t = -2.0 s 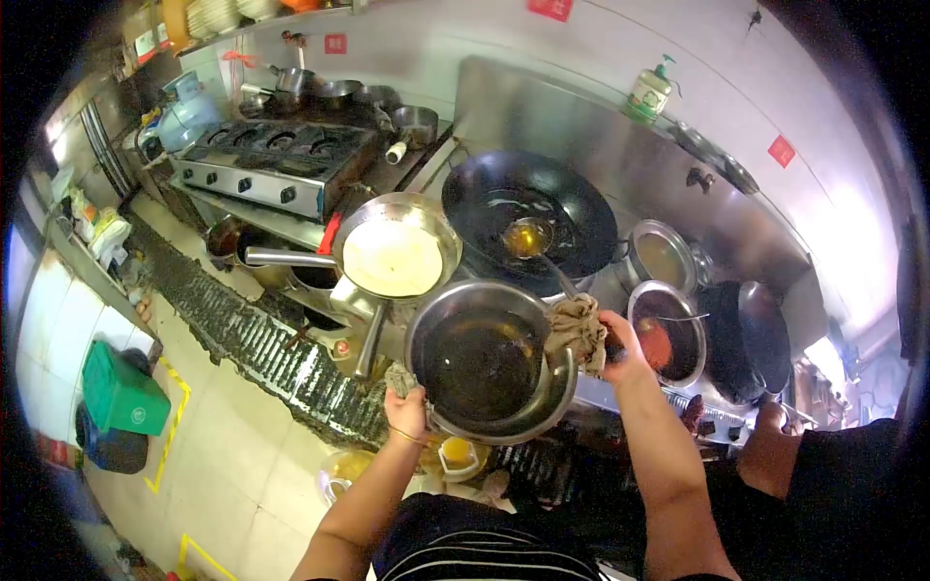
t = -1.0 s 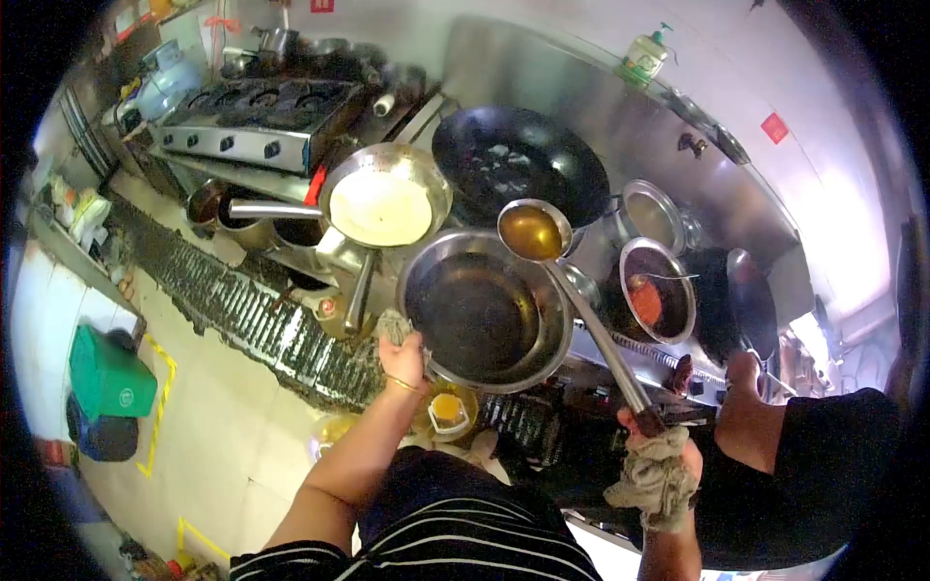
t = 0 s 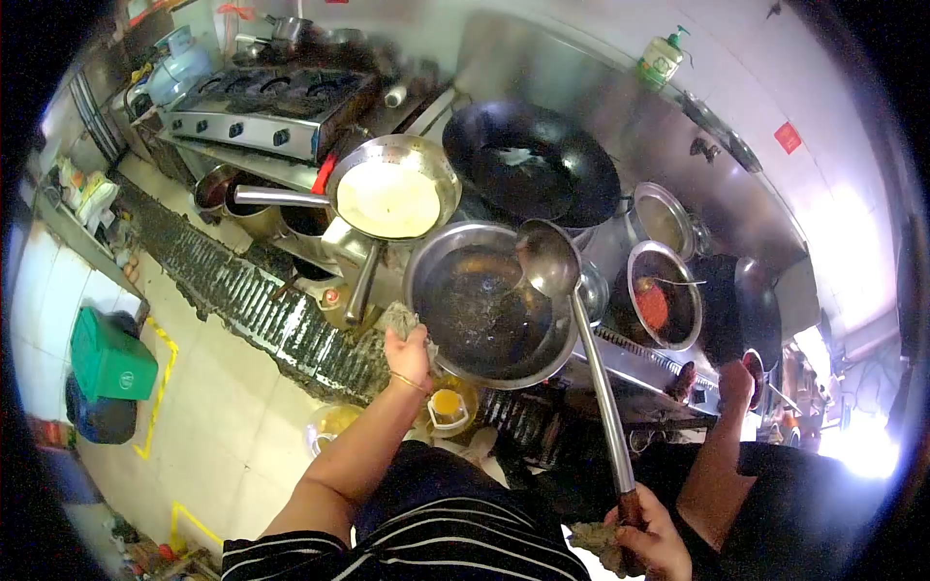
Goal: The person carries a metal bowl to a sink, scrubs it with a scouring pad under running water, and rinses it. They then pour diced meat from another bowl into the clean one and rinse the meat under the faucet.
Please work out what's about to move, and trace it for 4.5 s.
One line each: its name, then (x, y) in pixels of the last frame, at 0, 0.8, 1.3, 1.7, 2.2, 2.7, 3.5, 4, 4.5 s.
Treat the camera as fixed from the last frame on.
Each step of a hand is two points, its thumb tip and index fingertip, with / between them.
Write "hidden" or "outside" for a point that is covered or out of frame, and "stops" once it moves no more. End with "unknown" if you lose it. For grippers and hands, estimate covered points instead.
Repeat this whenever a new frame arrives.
large steel bowl: (490, 305) (496, 306) (496, 306) (489, 308) (495, 304) (485, 307) (486, 309) (496, 331) (554, 354)
long ladle with wooden handle: (597, 370) (558, 210) (567, 225) stops
grey-brown rag: (403, 322) (402, 328) (400, 326) (391, 321) (390, 320) (387, 318) (380, 311) (386, 321) (455, 317)
grey-brown rag: (600, 545) (650, 382) (659, 297) (592, 366) (572, 320) (560, 324) (567, 346) (570, 373) (622, 413)
left hand: (423, 326)/(412, 311) (422, 333)/(410, 316) (417, 332)/(409, 314) (408, 328)/(402, 313) (407, 327)/(400, 309) (404, 327)/(395, 305) (393, 321)/(387, 301) (401, 334)/(397, 312) (469, 335)/(469, 311)
right hand: (620, 530)/(621, 482) (599, 277)/(604, 260) (658, 309)/(677, 288) (607, 353)/(606, 352) (578, 302)/(578, 293) (565, 319)/(562, 319) (564, 342)/(562, 337) (564, 375)/(563, 358) (620, 410)/(622, 397)

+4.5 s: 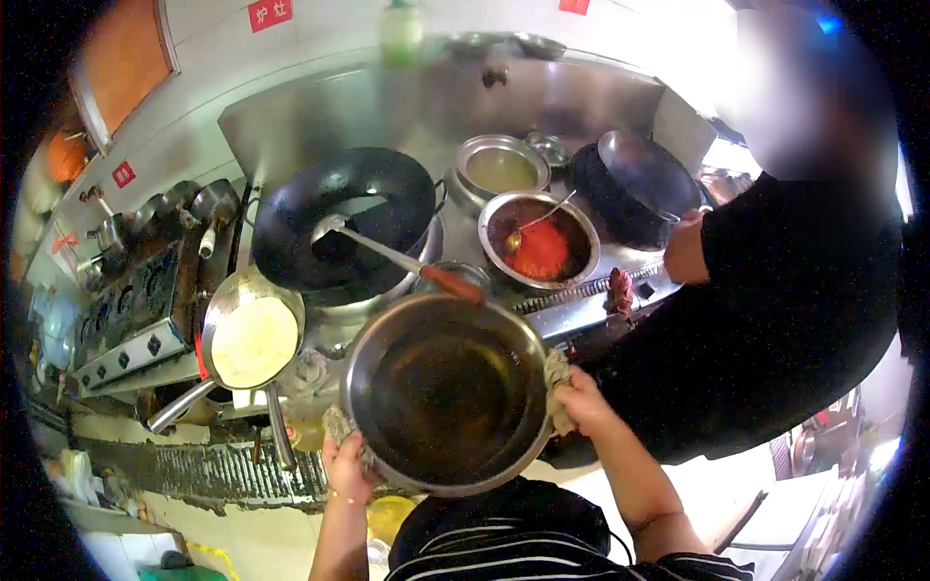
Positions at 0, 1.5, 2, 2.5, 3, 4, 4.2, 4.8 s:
large steel bowl: (446, 394) (528, 268) (520, 253) (518, 249) (519, 248) (516, 243) (512, 242) (508, 244)
grey-brown rag: (339, 427) (418, 235) (413, 210) (417, 199) (418, 199) (418, 187) (412, 185) (408, 187)
grey-brown rag: (558, 389) (608, 312) (596, 298) (589, 297) (589, 295) (584, 292) stops
left hand: (359, 434)/(348, 412) (438, 231)/(438, 218) (425, 210)/(432, 206) (426, 199)/(435, 197) (429, 199)/(437, 197) (429, 186)/(438, 190) (423, 181)/(430, 185) (419, 187)/(427, 193)
right hand: (552, 390)/(549, 374) (603, 305)/(600, 303) (592, 290)/(588, 289) (586, 288)/(581, 288) (587, 286)/(582, 287) (582, 282)/(574, 284) stops

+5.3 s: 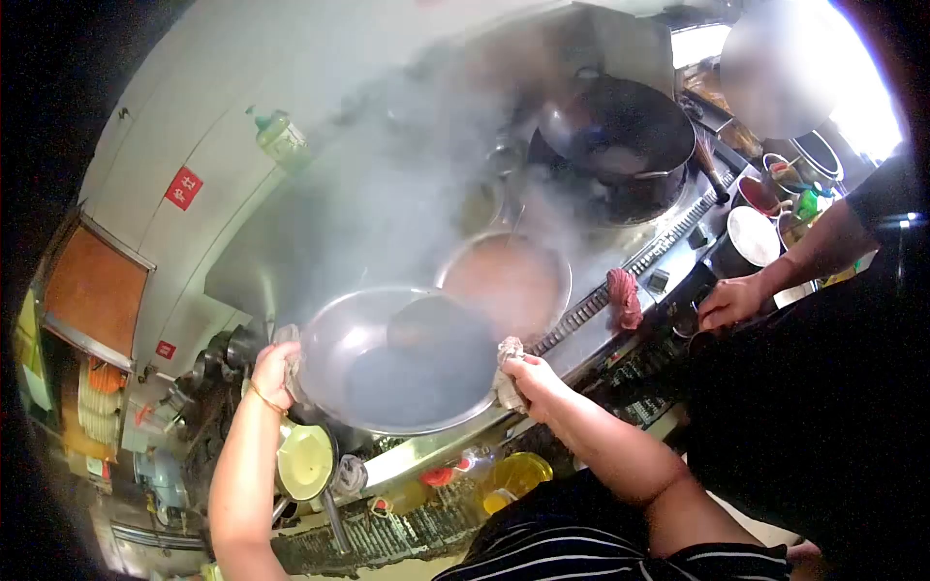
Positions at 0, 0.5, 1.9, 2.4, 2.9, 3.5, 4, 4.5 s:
large steel bowl: (397, 360) (398, 355) (400, 328) (412, 299) (421, 296) (389, 341) (416, 486) outside
grey-brown rag: (289, 350) (288, 335) (300, 263) (358, 190) (403, 144) (265, 346) (375, 537) outside
grey-brown rag: (509, 372) (507, 377) (493, 387) (482, 387) (465, 387) (512, 348) (490, 447) outside
left hand: (295, 344)/(308, 341) (296, 330)/(305, 326) (315, 266)/(316, 264) (366, 204)/(363, 199) (416, 167)/(398, 155) (279, 344)/(280, 328) (383, 542)/(381, 529) outside
right hand: (504, 360)/(498, 367) (501, 367)/(492, 370) (490, 372)/(482, 376) (480, 370)/(478, 374) (465, 363)/(455, 367) (505, 343)/(500, 336) (494, 467)/(487, 446) outside

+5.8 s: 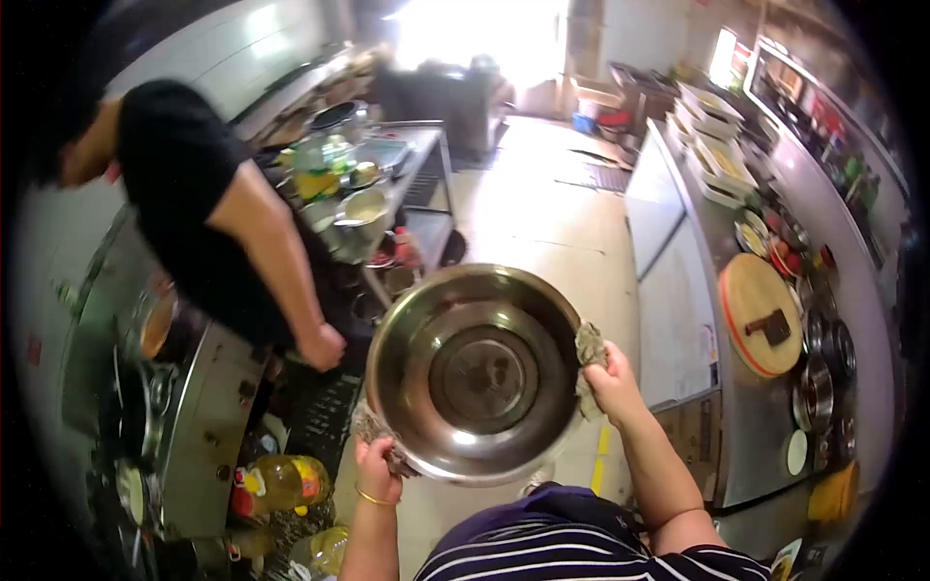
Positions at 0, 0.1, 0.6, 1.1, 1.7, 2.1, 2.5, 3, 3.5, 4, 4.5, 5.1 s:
large steel bowl: (477, 373) (518, 328) (547, 175) (572, 104) (575, 69) (631, 73) (651, 65) (693, 84) (702, 106) (701, 113) stops
grey-brown rag: (372, 431) (403, 386) (467, 208) (517, 109) (533, 78) (601, 67) (622, 53) (674, 68) (687, 105) (689, 118) (688, 114) (706, 110)
grey-brown rag: (589, 363) (626, 316) (614, 164) (617, 106) (606, 69) (641, 73) (672, 78) (710, 96) (719, 77) (707, 79) (709, 78) (704, 86)
left hand: (388, 442)/(374, 415) (432, 386)/(417, 357) (493, 181)/(483, 172) (538, 90)/(535, 87) (550, 64)/(546, 63) (607, 55)/(607, 55) (637, 48)/(637, 48) (684, 64)/(684, 62) (698, 98)/(694, 97) (697, 110)/(693, 110) (696, 106)/(692, 106) (712, 101)/(709, 100)
right hand: (589, 371)/(583, 351) (627, 321)/(621, 301) (613, 166)/(610, 160) (615, 107)/(615, 106) (604, 68)/(604, 70) (655, 72)/(655, 74) (672, 76)/(673, 77) (709, 96)/(710, 96) (719, 79)/(720, 76) (711, 79)/(707, 77) (712, 78)/(707, 75) (710, 82)/(707, 87)

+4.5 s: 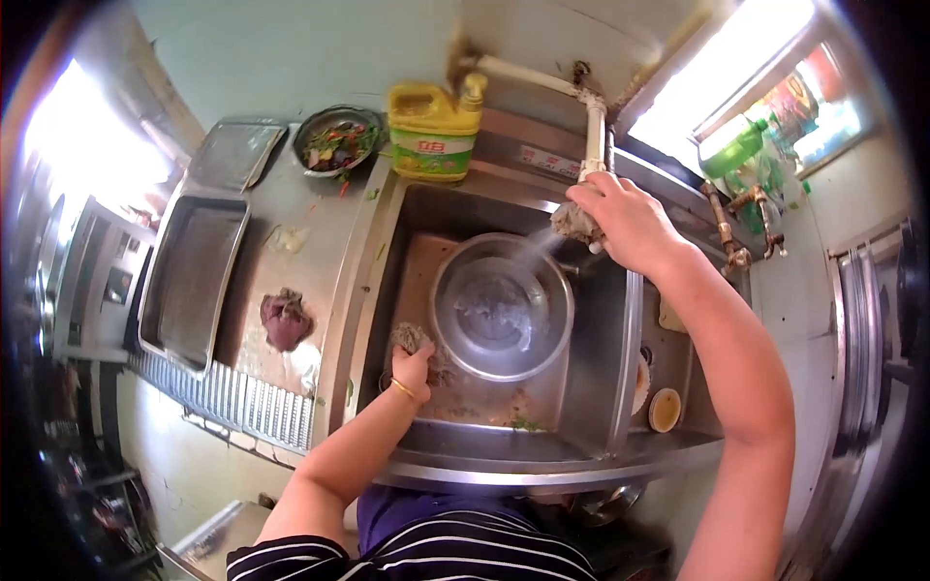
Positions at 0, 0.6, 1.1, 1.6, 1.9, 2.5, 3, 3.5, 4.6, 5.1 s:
grey-brown rag: (410, 340) (417, 441) (315, 469) (271, 268) stops
grey-brown rag: (575, 222) (511, 257) (475, 292) (483, 268) (536, 256) hidden hidden (361, 264) (306, 280) (306, 280)
steel wool scouring pad: hidden hidden hidden hidden hidden hidden hidden hidden (572, 254) (501, 134)
left hand: (431, 348)/(419, 336) (432, 480)/(424, 454) (312, 486)/(291, 460) (368, 328)/(354, 299) (514, 223)/(549, 237) (533, 227)/(554, 239) (543, 258)/(558, 259) (394, 271)/(376, 259) (522, 244)/(530, 245) (491, 76)/(484, 80)
right hand: (611, 223)/(579, 194) (570, 253)/(559, 245) (493, 286)/(496, 275) (501, 284)/(503, 272) (541, 279)/(548, 268) (536, 237)/(541, 222) (527, 261)/(532, 259) (541, 233)/(525, 227) (578, 260)/(583, 254) (513, 127)/(494, 120)

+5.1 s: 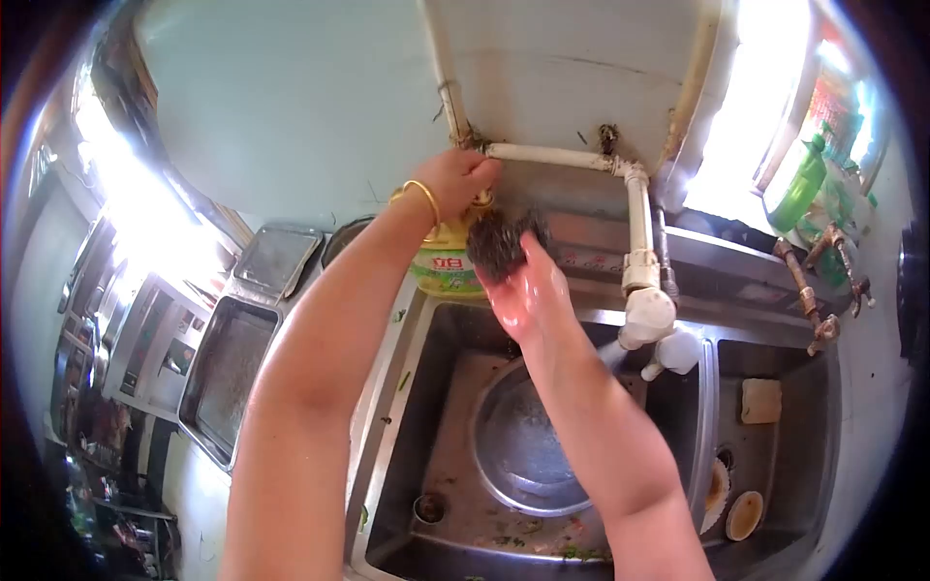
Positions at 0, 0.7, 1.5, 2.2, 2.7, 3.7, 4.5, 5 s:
large steel bowl: (541, 439) (541, 439) (547, 430) (557, 431) (559, 437) (559, 427) (558, 431) (565, 437)
steel wool scouring pad: (501, 244) (577, 405) (504, 362) (548, 374) (502, 417) (501, 434) (522, 488) (544, 498)
left hand: (492, 168)/(490, 174) (455, 385)/(438, 353) (451, 449)/(478, 460) (478, 455)/(484, 446) (482, 452)/(484, 452) (485, 409)/(489, 415) (498, 421)/(496, 425) (503, 426)/(501, 430)
right hand: (529, 229)/(506, 223) (579, 415)/(577, 407) (500, 366)/(514, 353) (530, 375)/(543, 370) (502, 418)/(508, 405) (509, 442)/(503, 438) (530, 488)/(524, 483) (547, 500)/(539, 493)

